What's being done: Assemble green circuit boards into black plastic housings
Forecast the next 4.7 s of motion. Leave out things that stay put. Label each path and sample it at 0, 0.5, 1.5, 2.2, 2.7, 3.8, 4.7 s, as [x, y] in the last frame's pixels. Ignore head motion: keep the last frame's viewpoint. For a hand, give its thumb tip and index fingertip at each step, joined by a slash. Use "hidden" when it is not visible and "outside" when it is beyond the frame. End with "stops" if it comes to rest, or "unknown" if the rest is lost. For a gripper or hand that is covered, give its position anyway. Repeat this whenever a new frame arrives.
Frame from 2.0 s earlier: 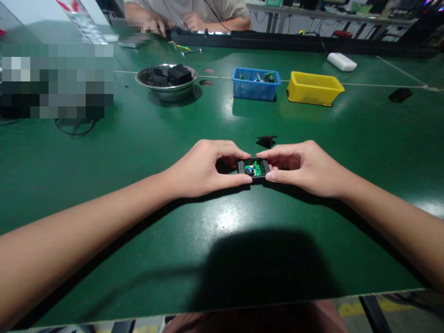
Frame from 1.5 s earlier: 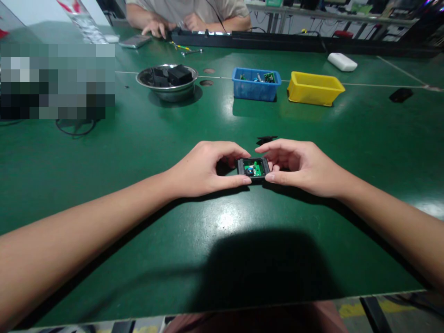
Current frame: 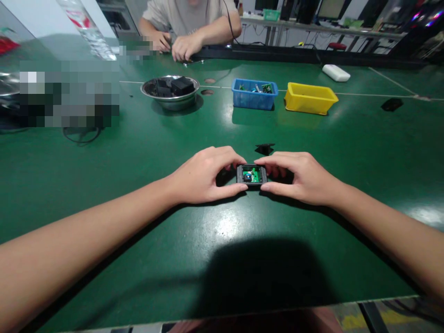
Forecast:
black plastic housing with green circuit board: [251, 176] [243, 164] [250, 173] [243, 175] [243, 175] [250, 178] [242, 172]
black plastic cover: [264, 149] [264, 149] [264, 157] [258, 175] [256, 172] [256, 170] [252, 163]
left hand: [247, 188]/[245, 169] [241, 174]/[238, 159] [247, 183]/[246, 166] [255, 190]/[257, 167] [249, 183]/[255, 163] [246, 180]/[261, 172] [253, 181]/[255, 152]
right hand: [260, 190]/[253, 169] [270, 164]/[260, 145] [265, 170]/[265, 162] [260, 191]/[262, 180] [262, 188]/[260, 177] [260, 180]/[259, 172] [260, 169]/[266, 173]

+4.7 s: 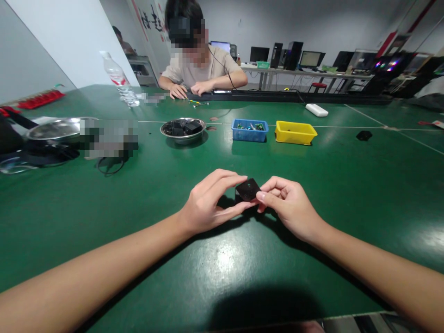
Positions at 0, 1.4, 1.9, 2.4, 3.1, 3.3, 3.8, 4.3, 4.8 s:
black plastic housing with green circuit board: [241, 197] [244, 197] [244, 198] [248, 198] [251, 199] [250, 199] [248, 200] [250, 194] [252, 194]
left hand: [250, 205]/[250, 181] [245, 206]/[243, 194] [246, 207]/[242, 193] [246, 207]/[244, 192] [245, 204]/[250, 200] [245, 204]/[250, 200] [247, 205]/[246, 198] [248, 204]/[249, 186] [251, 205]/[250, 190]
right hand: [254, 195]/[260, 198] [256, 197]/[254, 186] [254, 199]/[252, 187] [254, 203]/[251, 190] [259, 202]/[255, 202] [259, 204]/[254, 204] [255, 207]/[255, 206] [251, 198]/[248, 186] [255, 208]/[247, 187]

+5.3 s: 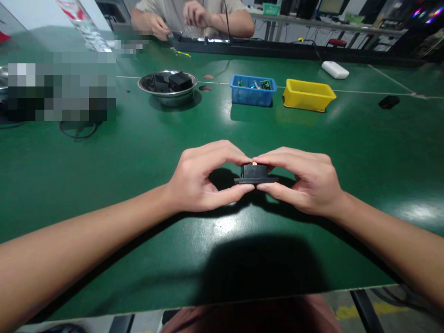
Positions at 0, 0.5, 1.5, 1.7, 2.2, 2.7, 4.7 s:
black plastic housing with green circuit board: [255, 175] [253, 164] [253, 165] [252, 164] [232, 135] [209, 99] [212, 101]
steel bowl of black housings: [168, 87] [168, 87] [168, 87] [168, 87] [168, 87] [168, 87] [241, 173]
left hand: [252, 187]/[253, 170] [252, 171]/[249, 157] [254, 176]/[252, 164] [252, 177]/[251, 159] [232, 148]/[230, 133] [215, 110]/[205, 103] [209, 154]/[218, 158]
right hand: [259, 189]/[248, 167] [257, 164]/[252, 154] [252, 176]/[250, 158] [253, 172]/[252, 158] [250, 155]/[249, 137] [252, 151]/[248, 149] [298, 127]/[291, 135]

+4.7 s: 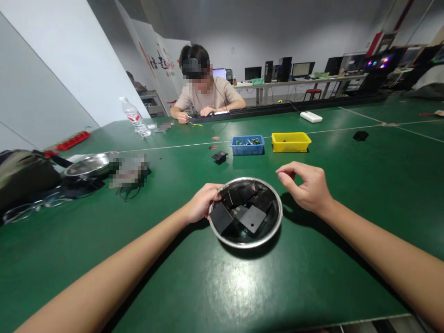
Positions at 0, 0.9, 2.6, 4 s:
steel bowl of black housings: [246, 213] [256, 244] [189, 158] [184, 149]
open square black plastic housing: hidden hidden [277, 189] [241, 211]
left hand: [220, 200]/[227, 201] [231, 215]/[247, 211] [177, 173]/[180, 167] [227, 191]/[230, 191]
right hand: [280, 174]/[277, 179] [269, 232]/[254, 222] [273, 178]/[278, 192] [255, 189]/[251, 183]

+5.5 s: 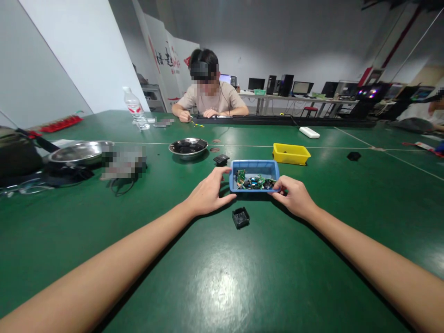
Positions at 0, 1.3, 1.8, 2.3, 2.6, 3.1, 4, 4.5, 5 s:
blue plastic bin of circuit boards: [255, 178] [251, 186] [252, 185] [253, 183] [254, 186] [257, 187] [252, 183] [255, 166] [240, 144]
small green circuit board: hidden hidden hidden hidden hidden [244, 193] [258, 217] stops
left hand: [234, 196]/[232, 171] [239, 203]/[240, 178] [239, 203]/[239, 177] [240, 202]/[239, 177] [241, 203]/[242, 180] [240, 204]/[243, 180] [235, 192]/[232, 168] [231, 190]/[233, 180] [231, 191]/[233, 184]
right hand: [271, 192]/[276, 195] [261, 191]/[259, 185] [263, 187]/[260, 183] [247, 195]/[242, 195] [244, 196]/[244, 198] [248, 192]/[246, 194] [266, 195]/[267, 188] [264, 176]/[269, 175] [266, 160]/[268, 150]

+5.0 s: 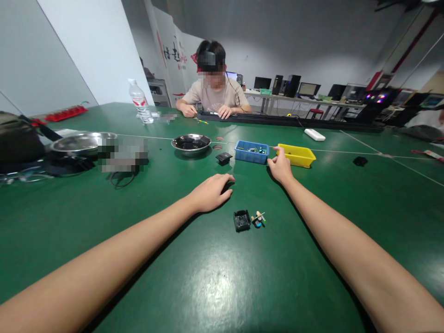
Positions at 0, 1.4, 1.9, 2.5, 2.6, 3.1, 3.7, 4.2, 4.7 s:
yellow plastic bin: [296, 156] [249, 172] [250, 172] [265, 163] [274, 159] [301, 160] [298, 157] stops
black plastic cover: hidden [250, 181] [249, 183] [244, 181] [243, 186] [239, 186] [245, 188] stops
left hand: [232, 190]/[235, 183] [245, 198]/[246, 189] [246, 197]/[243, 195] [238, 189]/[237, 190] [238, 189]/[237, 189] [240, 190]/[235, 188] [235, 191]/[239, 190] [241, 193]/[239, 192] [243, 196]/[237, 194]
right hand: [269, 160]/[272, 150] [257, 196]/[264, 196] [257, 196]/[263, 196] [266, 186]/[272, 185] [272, 180]/[279, 180] [292, 170]/[298, 167] [263, 190]/[259, 171] [253, 192]/[247, 189] [250, 195]/[243, 189]

